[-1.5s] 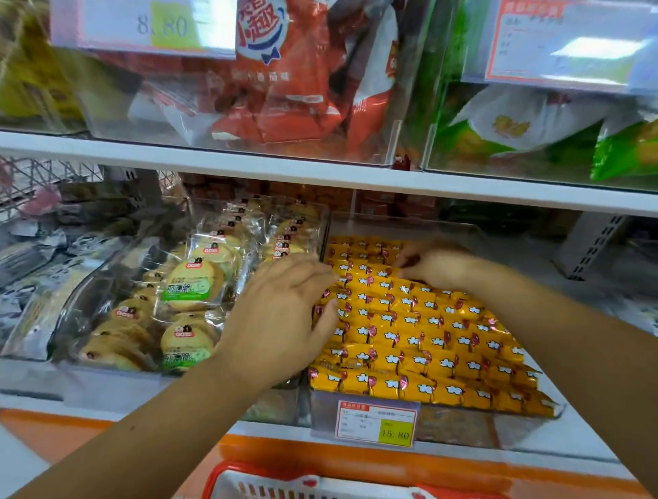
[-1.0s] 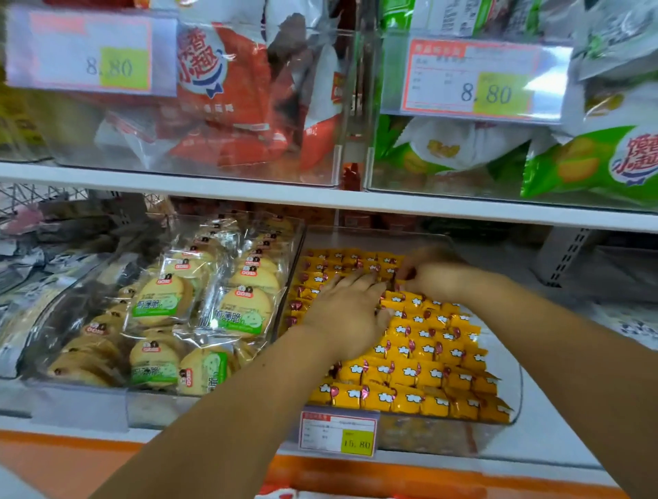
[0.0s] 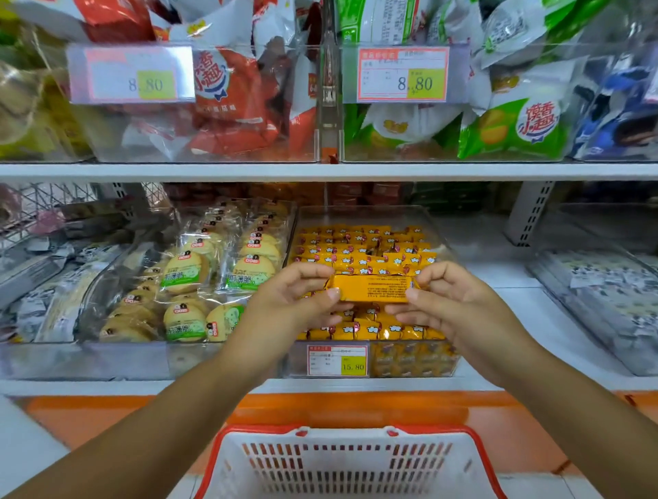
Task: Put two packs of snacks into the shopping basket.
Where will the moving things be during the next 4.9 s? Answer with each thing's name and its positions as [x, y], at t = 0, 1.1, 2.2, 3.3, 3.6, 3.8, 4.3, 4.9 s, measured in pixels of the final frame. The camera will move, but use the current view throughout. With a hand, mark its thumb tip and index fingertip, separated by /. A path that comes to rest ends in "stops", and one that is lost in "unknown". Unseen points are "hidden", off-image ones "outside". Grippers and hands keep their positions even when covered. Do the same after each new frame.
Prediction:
small orange snack pack: [372, 288] [364, 289] [362, 290] [362, 282] [373, 285] [387, 267] [379, 237] hidden
left hand: [336, 295]/[333, 273] [319, 288]/[323, 283] [320, 293]/[309, 301] [324, 302]/[326, 276] [334, 296]/[332, 306] [352, 281]/[348, 290] [367, 262]/[360, 238] [387, 262]/[388, 241]
right hand: [406, 292]/[415, 285] [407, 285]/[407, 285] [404, 289]/[412, 298] [404, 300]/[398, 271] [410, 281]/[414, 284] [417, 265]/[413, 253] [376, 241]/[376, 230] [403, 249]/[399, 247]

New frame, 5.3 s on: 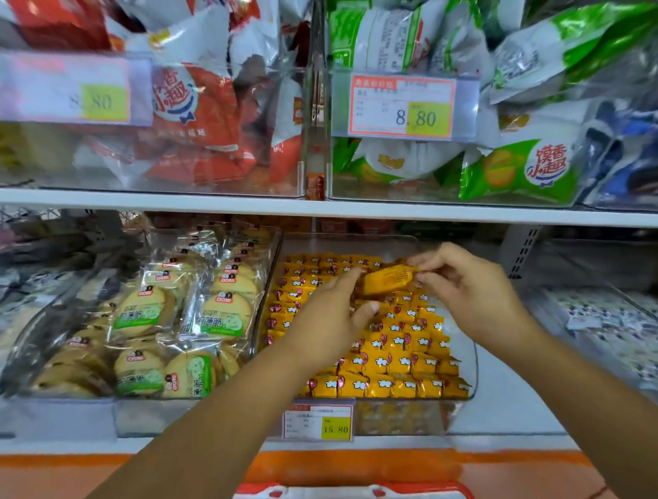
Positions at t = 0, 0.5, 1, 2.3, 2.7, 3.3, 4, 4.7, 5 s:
small orange snack pack: [387, 280] [359, 355] [359, 345] [353, 345] [354, 359] [352, 353] [374, 344] [383, 274] hidden
left hand: [378, 301]/[364, 260] [334, 371]/[319, 334] [305, 373]/[318, 327] [301, 364]/[307, 331] [301, 353]/[291, 363] [306, 356]/[309, 334] [324, 336]/[330, 338] [372, 302]/[370, 278] [373, 303]/[371, 275]
right hand: [417, 275]/[417, 278] [396, 360]/[408, 348] [404, 362]/[388, 330] [405, 372]/[389, 330] [403, 362]/[407, 366] [399, 366]/[391, 338] [400, 343]/[400, 337] [378, 276]/[377, 263] [397, 269]/[384, 269]

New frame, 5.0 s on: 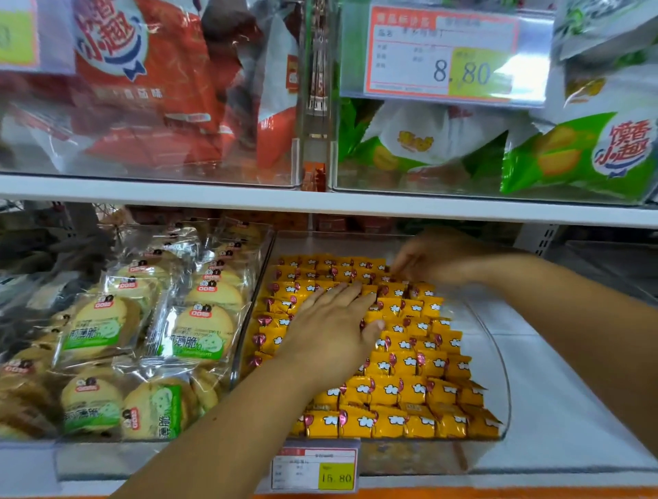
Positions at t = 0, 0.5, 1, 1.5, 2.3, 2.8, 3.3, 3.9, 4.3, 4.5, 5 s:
small orange snack pack: hidden [418, 281] [399, 325] [357, 402] [362, 384] [364, 389] [364, 383] [364, 390] [362, 394] [362, 386] [371, 392]
left hand: [380, 315]/[377, 281] [402, 315]/[404, 289] [364, 327]/[367, 309] [309, 404]/[306, 370] [291, 372]/[303, 389] [295, 382]/[302, 359] [291, 387]/[304, 360] [293, 381]/[286, 396] [294, 378]/[301, 365] [300, 386]/[305, 351] [299, 376]/[313, 360]
right hand: [406, 273]/[391, 273] [417, 276]/[415, 278] [456, 324]/[462, 328] [401, 407]/[406, 393] [427, 396]/[439, 408] [424, 416]/[411, 381] [430, 400]/[409, 367] [430, 405]/[415, 394] [424, 391]/[418, 379] [415, 413]/[406, 372] [409, 404]/[406, 369]

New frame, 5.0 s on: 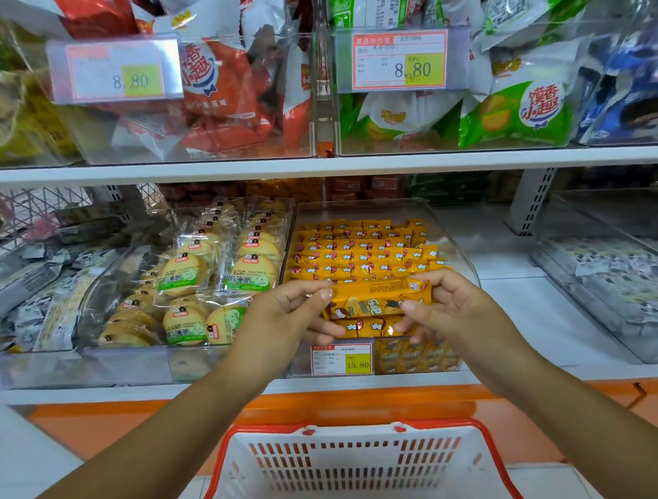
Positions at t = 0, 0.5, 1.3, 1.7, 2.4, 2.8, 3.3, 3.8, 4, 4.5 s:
small orange snack pack: [376, 299] [439, 232] [404, 241] hidden hidden hidden hidden hidden hidden hidden
small orange snack pack: hidden hidden hidden [415, 229] [428, 228] [396, 270] [379, 289] stops
left hand: [325, 291]/[334, 282] [390, 257]/[394, 238] [395, 256]/[392, 236] [416, 246]/[413, 226] [424, 255]/[410, 221] [364, 283]/[358, 270] [330, 298]/[340, 274] [328, 281]/[341, 292] [326, 278]/[333, 272] [339, 297]/[337, 276]
right hand: [403, 304]/[402, 284] [451, 238]/[462, 224] [405, 242]/[397, 242] [420, 223]/[413, 225] [454, 218]/[448, 217] [440, 262]/[442, 263] [418, 285]/[409, 276] [425, 285]/[429, 290] [426, 285]/[433, 283] [418, 301]/[414, 282]

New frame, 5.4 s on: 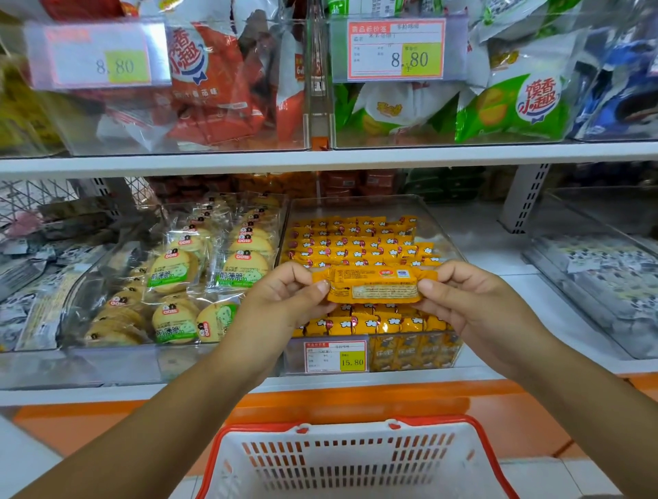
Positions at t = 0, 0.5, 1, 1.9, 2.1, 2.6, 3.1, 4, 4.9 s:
small orange snack pack: [374, 284] [373, 281] [378, 277] [433, 216] [424, 225] [411, 231] hidden hidden hidden
small orange snack pack: hidden hidden hidden hidden hidden hidden [400, 227] [366, 290] [362, 284]
left hand: [326, 285]/[315, 294] [324, 275]/[332, 268] [323, 278]/[333, 273] [409, 249]/[406, 237] [405, 252]/[403, 235] [402, 251]/[397, 229] [401, 248]/[390, 227] [340, 314]/[332, 281] [314, 280]/[319, 265]
right hand: [426, 285]/[424, 291] [418, 282]/[408, 275] [413, 292]/[405, 274] [438, 217]/[445, 203] [420, 227]/[421, 211] [413, 230]/[414, 236] [393, 215]/[397, 223] [404, 285]/[408, 280] [406, 279]/[416, 272]

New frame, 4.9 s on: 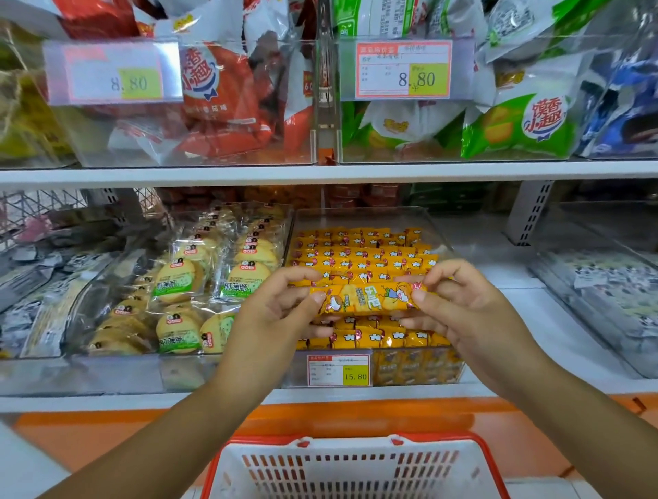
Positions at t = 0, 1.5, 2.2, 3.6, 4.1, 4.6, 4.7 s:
small orange snack pack: [366, 298] [370, 296] [369, 299] [405, 261] [420, 224] [412, 236] [411, 236]
left hand: [318, 293]/[323, 278] [322, 295]/[313, 292] [323, 305]/[328, 289] [362, 257]/[365, 266] [391, 256]/[380, 237] stops
right hand: [410, 293]/[421, 287] [416, 296]/[419, 286] [410, 299]/[399, 285] [426, 265]/[425, 249] [421, 222]/[413, 204] [416, 239]/[417, 243] [414, 237]/[414, 241]

